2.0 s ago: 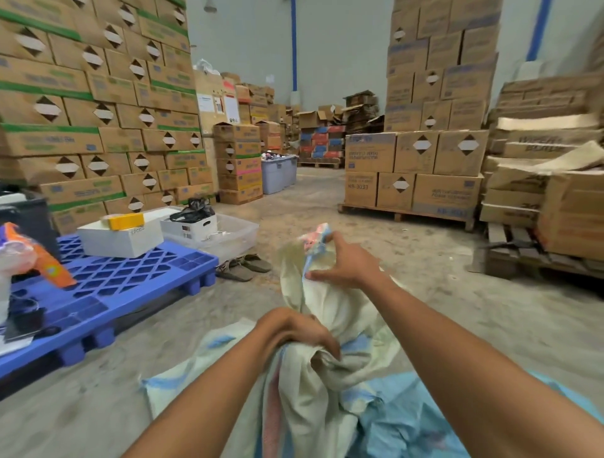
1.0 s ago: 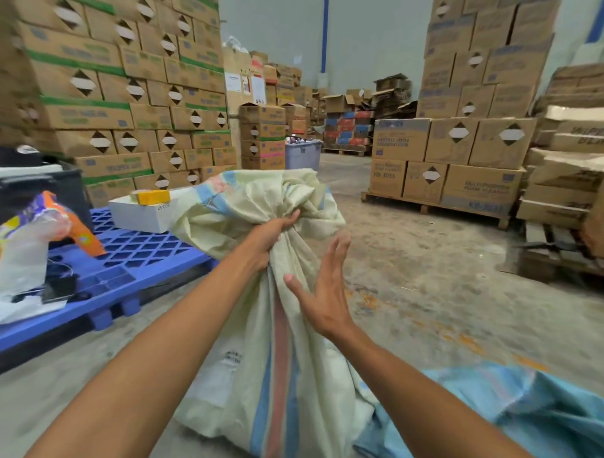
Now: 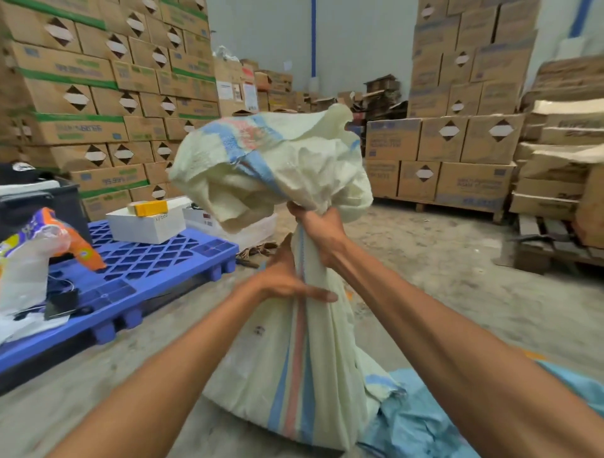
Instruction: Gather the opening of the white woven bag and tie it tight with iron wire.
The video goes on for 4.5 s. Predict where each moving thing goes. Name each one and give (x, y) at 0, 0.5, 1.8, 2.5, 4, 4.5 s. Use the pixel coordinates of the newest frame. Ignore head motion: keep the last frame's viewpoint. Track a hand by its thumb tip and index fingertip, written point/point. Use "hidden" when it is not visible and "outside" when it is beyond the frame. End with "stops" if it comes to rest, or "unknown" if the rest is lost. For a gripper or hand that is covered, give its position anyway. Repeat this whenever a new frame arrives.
white striped woven bag: (300, 316) (323, 276) (413, 445) outside (391, 400) (364, 380)
piece of dark iron wire: hidden hidden hidden hidden (556, 404) (441, 342)
left hand: (339, 299)/(310, 243) (334, 190)/(328, 194) (485, 361)/(456, 349) (498, 415)/(469, 397) (409, 328)/(400, 339) (367, 308)/(351, 315)
right hand: (288, 204)/(300, 198) (299, 120)/(305, 115) outside outside (464, 321)/(466, 329) (378, 311)/(383, 317)

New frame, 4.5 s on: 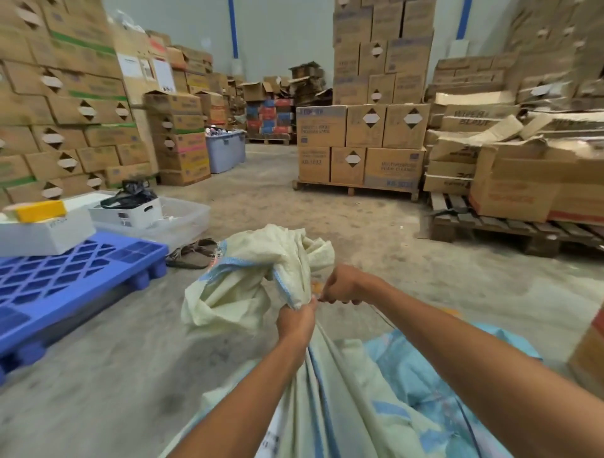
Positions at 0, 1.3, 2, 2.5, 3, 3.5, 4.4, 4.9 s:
white striped woven bag: (316, 368) (332, 362) (291, 380) (256, 417) (244, 431) (280, 420) (332, 418) (335, 416)
piece of dark iron wire: (382, 316) hidden (302, 331) (252, 342) (252, 351) (289, 329) (346, 317) (343, 320)
left hand: (312, 297)/(297, 306) (326, 288)/(319, 286) (299, 304)/(258, 306) (237, 348)/(236, 365) (255, 336)/(249, 339) (280, 282)/(290, 298) (342, 311)/(345, 294) (341, 314)/(339, 327)
right hand: (324, 298)/(329, 302) (326, 292)/(328, 297) (305, 330)/(302, 338) (262, 333)/(256, 339) (250, 356)/(238, 364) (288, 331)/(274, 338) (343, 312)/(343, 317) (348, 313)/(356, 308)

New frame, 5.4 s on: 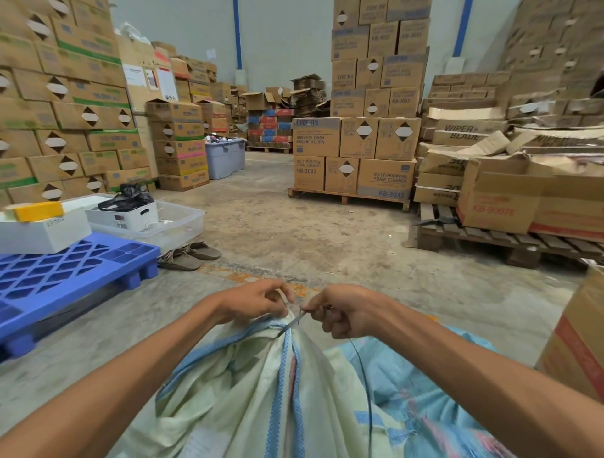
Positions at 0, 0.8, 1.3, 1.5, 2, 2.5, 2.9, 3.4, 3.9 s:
white striped woven bag: (269, 392) (242, 404) (242, 404) (242, 404) (242, 404) (242, 404) (242, 404) (242, 404) (253, 407)
piece of dark iron wire: (298, 316) (272, 336) (276, 327) (271, 327) (272, 327) (268, 321) (267, 326) (273, 316) (288, 318)
left hand: (288, 310)/(292, 305) (265, 303)/(259, 309) (272, 282)/(255, 291) (271, 284)/(254, 292) (267, 285)/(248, 294) (273, 287)/(257, 293) (274, 290)/(257, 296) (280, 288)/(268, 301) (294, 333)/(299, 330)
right hand: (307, 312)/(308, 311) (293, 356)/(286, 370) (289, 299)/(282, 300) (287, 298)/(280, 299) (285, 309)/(277, 312) (283, 318)/(283, 315) (282, 322)/(281, 302) (273, 313)/(275, 309) (290, 311)/(293, 302)

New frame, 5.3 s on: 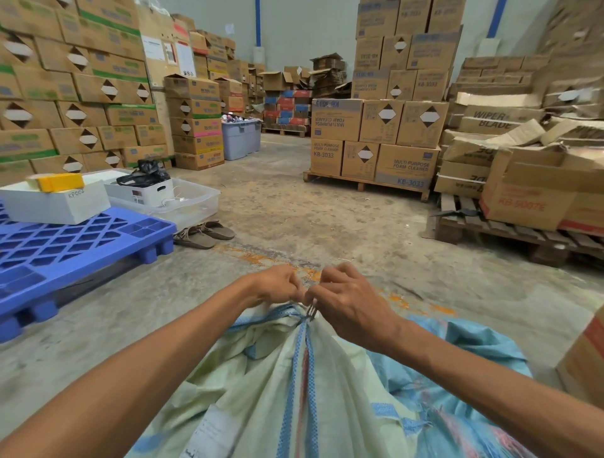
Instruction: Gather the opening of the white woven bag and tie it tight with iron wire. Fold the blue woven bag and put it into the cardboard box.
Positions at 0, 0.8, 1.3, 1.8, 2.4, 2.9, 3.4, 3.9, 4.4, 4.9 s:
white striped woven bag: (283, 387) (282, 448) (271, 444) (259, 337) (264, 333) (251, 340) (252, 345) (249, 332) (341, 257) (341, 257)
blue woven bag: (453, 397) (453, 397) (453, 397) (453, 397) (453, 397) (453, 397) (453, 397) (453, 397) (453, 397) (468, 396)
piece of dark iron wire: (311, 310) (283, 274) stops
left hand: (303, 298)/(308, 304) (283, 330)/(278, 322) (266, 374)/(252, 378) (226, 212)/(223, 219) (249, 267)/(244, 267) (246, 290)/(238, 275) (260, 444)/(259, 357) (248, 392)/(255, 322) (391, 365)/(377, 313) (398, 357)/(384, 337)
right hand: (326, 300)/(309, 295) (318, 378)/(332, 367) (339, 350)/(329, 347) (320, 245)/(310, 241) (321, 276)/(318, 278) (308, 298)/(318, 284) (311, 447)/(314, 358) (288, 413)/(296, 341) (452, 373)/(468, 328) (503, 416)/(529, 422)

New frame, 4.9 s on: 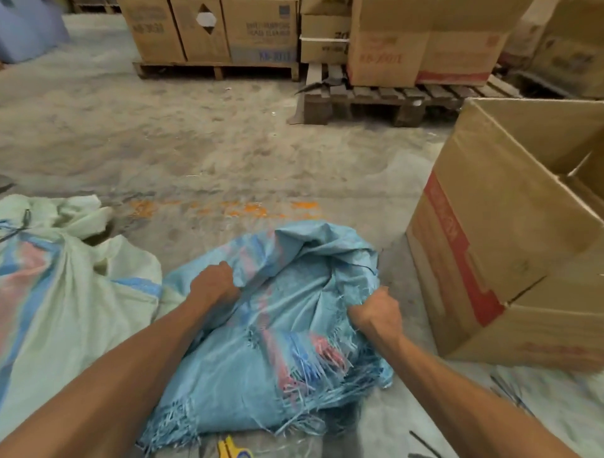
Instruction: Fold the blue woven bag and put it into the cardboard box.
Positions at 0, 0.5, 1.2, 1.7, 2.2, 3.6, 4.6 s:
blue woven bag: (278, 330) (294, 203) (319, 113) (318, 158) (318, 190) (303, 161) (256, 141)
left hand: (238, 285)/(222, 265) (207, 151)/(206, 145) (280, 36)/(282, 12) unknown
right hand: (349, 307)/(375, 300) (396, 123)/(410, 117) outside unknown

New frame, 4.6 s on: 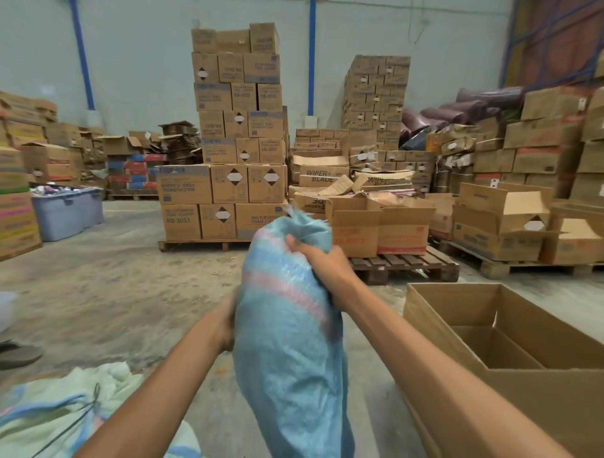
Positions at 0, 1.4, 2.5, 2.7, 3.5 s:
blue woven bag: (293, 326) (280, 261) (448, 235) (496, 262) (485, 389)
left hand: (274, 293)/(274, 301) (262, 228)/(278, 243) (397, 223)/(437, 240) (445, 252)/(449, 279) (449, 334)/(437, 327)
right hand: (283, 239)/(290, 253) (325, 242)/(362, 258) (456, 213)/(485, 210) (496, 241)/(528, 234) (452, 371)/(460, 356)

